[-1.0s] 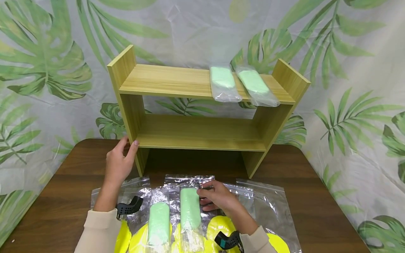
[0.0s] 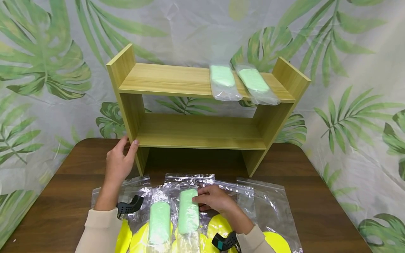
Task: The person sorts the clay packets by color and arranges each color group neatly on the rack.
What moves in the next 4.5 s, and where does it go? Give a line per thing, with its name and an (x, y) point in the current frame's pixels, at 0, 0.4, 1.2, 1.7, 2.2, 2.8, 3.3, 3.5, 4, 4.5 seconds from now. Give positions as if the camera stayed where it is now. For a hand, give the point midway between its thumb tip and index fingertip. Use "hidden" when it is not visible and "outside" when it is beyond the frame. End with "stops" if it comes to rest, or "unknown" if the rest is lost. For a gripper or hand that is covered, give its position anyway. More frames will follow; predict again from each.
green clay packet: (189, 214) (189, 213) (193, 211) (191, 212) (191, 212) (192, 208) (190, 205) (192, 201) (191, 196) (190, 192)

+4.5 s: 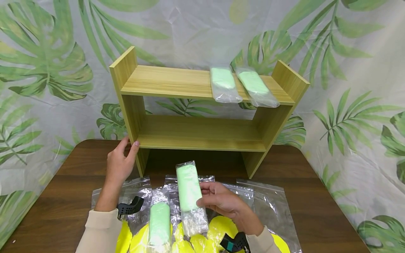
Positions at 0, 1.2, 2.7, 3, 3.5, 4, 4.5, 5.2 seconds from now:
green clay packet: (190, 193) (194, 177) (197, 115) (200, 111) (199, 108) (202, 105) (200, 95) (198, 85)
right hand: (197, 194) (203, 185) (203, 135) (210, 127) (205, 130) (205, 132) (203, 125) (198, 110)

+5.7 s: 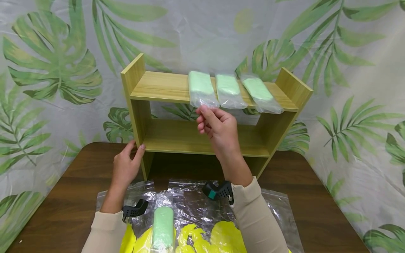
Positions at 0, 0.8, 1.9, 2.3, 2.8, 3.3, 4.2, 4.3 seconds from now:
right hand: (203, 110) (200, 122) (192, 170) (186, 181) (184, 187) (180, 193) (174, 208) (173, 209)

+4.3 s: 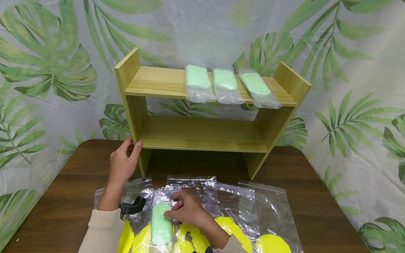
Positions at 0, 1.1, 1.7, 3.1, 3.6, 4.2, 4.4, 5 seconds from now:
green clay packet: (161, 223) (172, 216) (172, 212) (175, 195) (174, 192) (172, 186) (176, 178) (178, 173)
right hand: (172, 205) (176, 205) (175, 203) (175, 192) (175, 191) (175, 192) (178, 185) (180, 187)

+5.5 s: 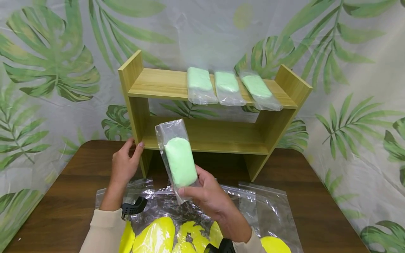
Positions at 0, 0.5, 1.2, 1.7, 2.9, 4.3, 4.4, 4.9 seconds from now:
green clay packet: (180, 161) (178, 140) (176, 113) (177, 110) (178, 100) (176, 90) stops
right hand: (182, 176) (179, 157) (174, 131) (179, 122) (175, 121) (173, 111) stops

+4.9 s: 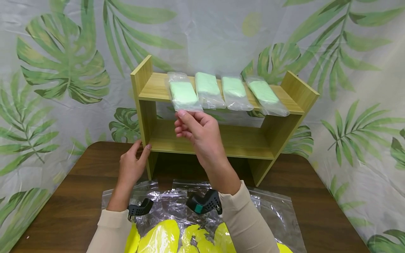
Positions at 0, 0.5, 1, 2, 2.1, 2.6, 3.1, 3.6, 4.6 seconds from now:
right hand: (181, 115) (177, 112) (174, 112) (193, 137) (196, 142) (219, 170) (241, 190) (263, 200) (291, 222)

